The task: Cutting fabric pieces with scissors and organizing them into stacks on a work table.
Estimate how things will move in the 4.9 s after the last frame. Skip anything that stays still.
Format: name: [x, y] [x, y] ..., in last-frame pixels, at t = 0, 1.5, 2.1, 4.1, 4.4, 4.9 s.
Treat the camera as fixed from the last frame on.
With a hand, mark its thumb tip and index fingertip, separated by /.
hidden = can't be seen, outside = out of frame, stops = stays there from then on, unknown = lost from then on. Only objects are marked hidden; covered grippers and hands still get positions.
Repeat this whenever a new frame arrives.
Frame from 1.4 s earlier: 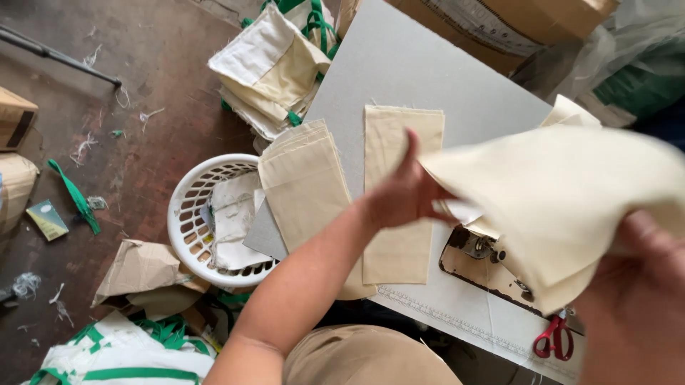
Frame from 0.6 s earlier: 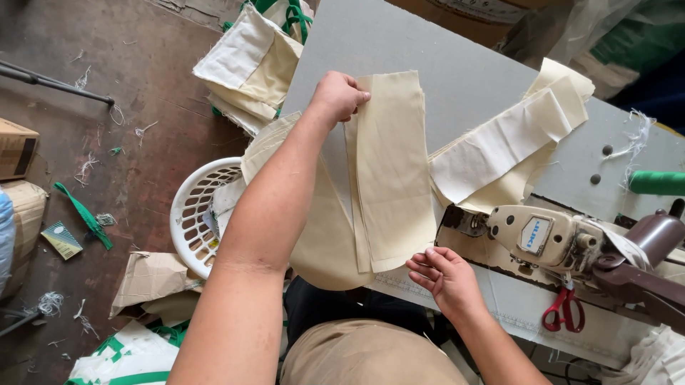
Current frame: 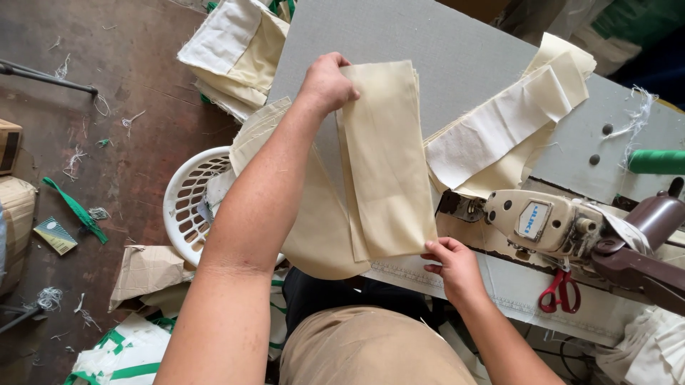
cream fabric piece: [387, 160] [371, 164] [355, 173] [355, 173] [355, 173] hidden
cream fabric piece: [319, 222] [319, 222] [319, 222] [304, 259] [417, 166] [383, 163]
left hand: [354, 95]/[351, 74] [343, 85]/[347, 70] [265, 153]/[250, 133] [266, 240]/[284, 239] [392, 72]/[395, 69] [363, 84]/[371, 75]
right hand: [428, 242]/[429, 246] [412, 248]/[415, 254] [343, 279]/[340, 269] [360, 210]/[328, 222] [420, 256]/[419, 244] [406, 238]/[417, 237]

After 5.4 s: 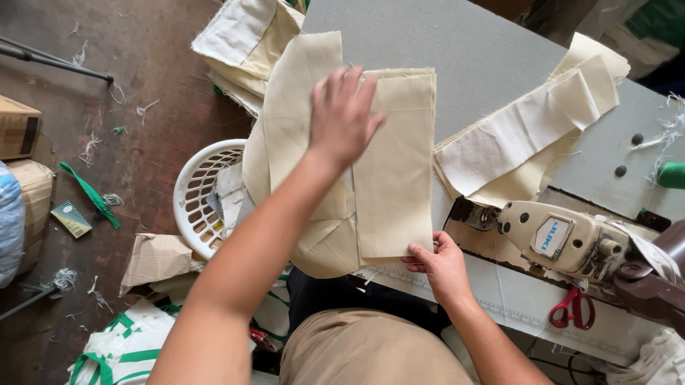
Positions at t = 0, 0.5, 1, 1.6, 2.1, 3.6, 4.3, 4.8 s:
white fabric strip: [516, 134] [516, 134] [516, 134] [528, 139] [532, 141] [383, 170] [381, 168] [383, 160]
cream fabric piece: [396, 166] [422, 160] stops
left hand: [379, 118]/[369, 81] [330, 198]/[310, 142] [352, 198]/[324, 137] [583, 77]/[580, 87] [583, 87]/[586, 99] [374, 76]/[380, 81] [371, 77]/[376, 79] [382, 106]/[380, 76]
right hand: [410, 244]/[419, 240] [407, 246]/[416, 238] [450, 206]/[458, 199] [443, 207]/[463, 182] [445, 242]/[465, 208] [403, 235]/[405, 233] [400, 233]/[405, 231] [448, 263]/[456, 254]

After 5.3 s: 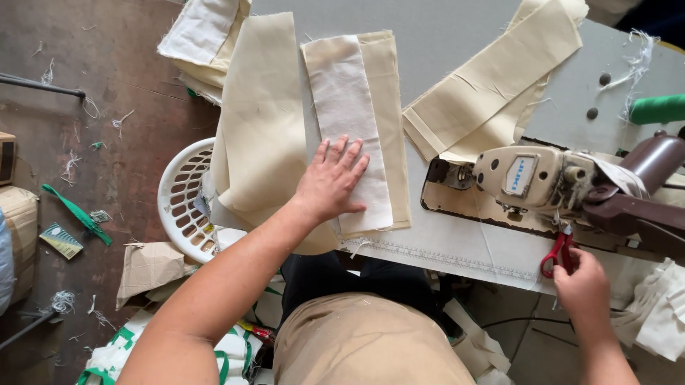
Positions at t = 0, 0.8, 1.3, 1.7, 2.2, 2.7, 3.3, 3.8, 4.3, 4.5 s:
red-handled scissors: [561, 248] [418, 293] [397, 265] [396, 263] [395, 244] [394, 237] [390, 211] [385, 190] [378, 163] [379, 160]
left hand: [365, 210]/[367, 155] [369, 218]/[373, 153] [368, 218]/[373, 152] [367, 219]/[373, 152] [366, 218]/[369, 151] [366, 218]/[365, 149] [360, 181]/[364, 147] [359, 180]/[361, 127] [361, 157]/[361, 117] [356, 151]/[358, 108]
right hand: [559, 267]/[574, 250] [412, 317]/[422, 323] [383, 282]/[398, 292] [384, 282]/[399, 293] [384, 266]/[393, 278] [384, 261]/[394, 273] [381, 238]/[392, 250] [375, 222]/[389, 235] [365, 195]/[383, 213] [366, 194]/[384, 210]

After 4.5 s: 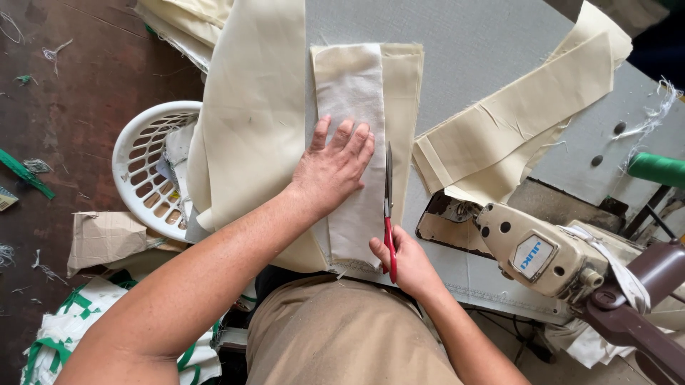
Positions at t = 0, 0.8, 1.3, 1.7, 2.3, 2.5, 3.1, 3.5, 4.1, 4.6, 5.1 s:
red-handled scissors: [387, 217] [384, 176] [385, 154] [383, 141] [406, 119] [402, 157] [516, 306] [516, 302] [525, 281] stops
white fabric strip: [352, 118] [352, 118] [352, 118] [352, 118] [352, 118] [353, 142] [361, 164] [457, 164] [512, 127] stops
cream fabric piece: [401, 134] [401, 134] [401, 134] [401, 134] [401, 134] [377, 96] [376, 147] [494, 148] [494, 102] stops
cream fabric piece: [255, 112] [255, 112] [255, 112] [255, 112] [255, 112] [255, 112] [255, 112] [255, 112] [255, 112] [312, 137] [420, 130]
left hand: [358, 183]/[368, 138] [357, 185]/[368, 119] [355, 184]/[369, 112] [354, 183]/[368, 112] [356, 184]/[369, 111] [359, 172]/[372, 94] [358, 96]/[349, 37] [561, 135]/[559, 129] [314, 194]/[283, 149] [312, 48]/outside [476, 103]/[469, 81]
right hand: [365, 236]/[379, 251] [363, 194]/[381, 212] [361, 177]/[378, 197] [358, 161]/[375, 184] [377, 145]/[394, 160] [390, 187]/[401, 185] [497, 314]/[504, 324] [511, 296]/[524, 288] [492, 294]/[496, 290] [320, 233]/[327, 212] [392, 225]/[385, 191]

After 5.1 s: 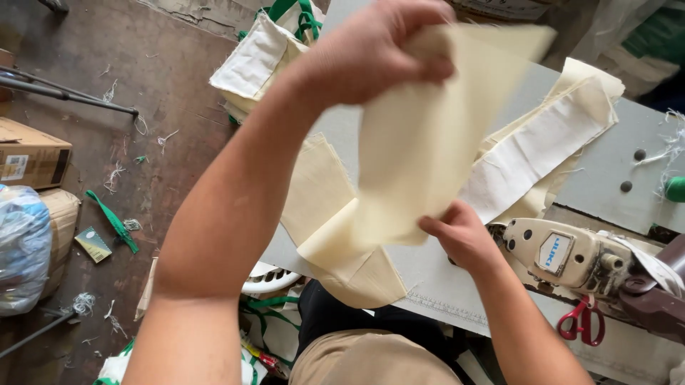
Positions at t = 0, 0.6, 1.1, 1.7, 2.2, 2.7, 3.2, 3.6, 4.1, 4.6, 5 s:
cream fabric piece: [428, 134] [387, 162] [384, 158] [384, 158] [384, 158] [384, 158] [384, 158] hidden hidden hidden hidden
cream fabric piece: [326, 214] [333, 211] [329, 219] [330, 236] [328, 227] [325, 226] [345, 220] [406, 174] [404, 171] [400, 172] [397, 171]
left hand: [447, 85]/[439, 71] [353, 252]/[338, 225] [315, 175]/[287, 153] [308, 172]/[290, 152] [298, 173]/[298, 170] [303, 189]/[300, 185] [309, 141]/[320, 132] [390, 100]/[391, 93] [385, 91]/[384, 78] [365, 94]/[375, 76] [360, 93]/[375, 75]
right hand: [417, 222]/[411, 199] [416, 237]/[420, 218] [352, 266]/[346, 255] [339, 207]/[338, 199] [332, 195]/[336, 180] [325, 188]/[331, 163] [395, 290]/[384, 281] [442, 241]/[435, 234] [447, 233]/[443, 231] [443, 233]/[442, 227] [440, 235]/[436, 230]

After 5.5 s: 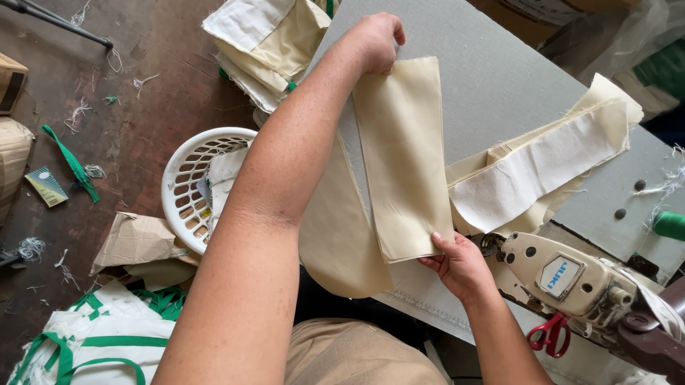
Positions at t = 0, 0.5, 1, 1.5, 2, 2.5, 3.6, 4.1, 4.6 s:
cream fabric piece: [404, 160] [404, 161] [405, 160] [394, 146] stops
cream fabric piece: [340, 225] [340, 225] [340, 225] [340, 225] [316, 222] [317, 227] [316, 232] [307, 215] [315, 233]
left hand: [383, 69]/[399, 46] [383, 67]/[400, 43] [379, 59]/[402, 40] [328, 88]/[331, 87] [298, 156]/[294, 159] [318, 199]/[286, 133] [275, 158]/[267, 158] [235, 132]/[265, 145] [264, 155]/[258, 140]
right hand: [433, 234]/[429, 232] [434, 234]/[429, 231] [434, 232]/[429, 230] [439, 249]/[448, 244] [354, 273]/[357, 257] [327, 180]/[331, 172] [343, 217]/[342, 213] [317, 152]/[320, 151] [331, 184]/[332, 174]

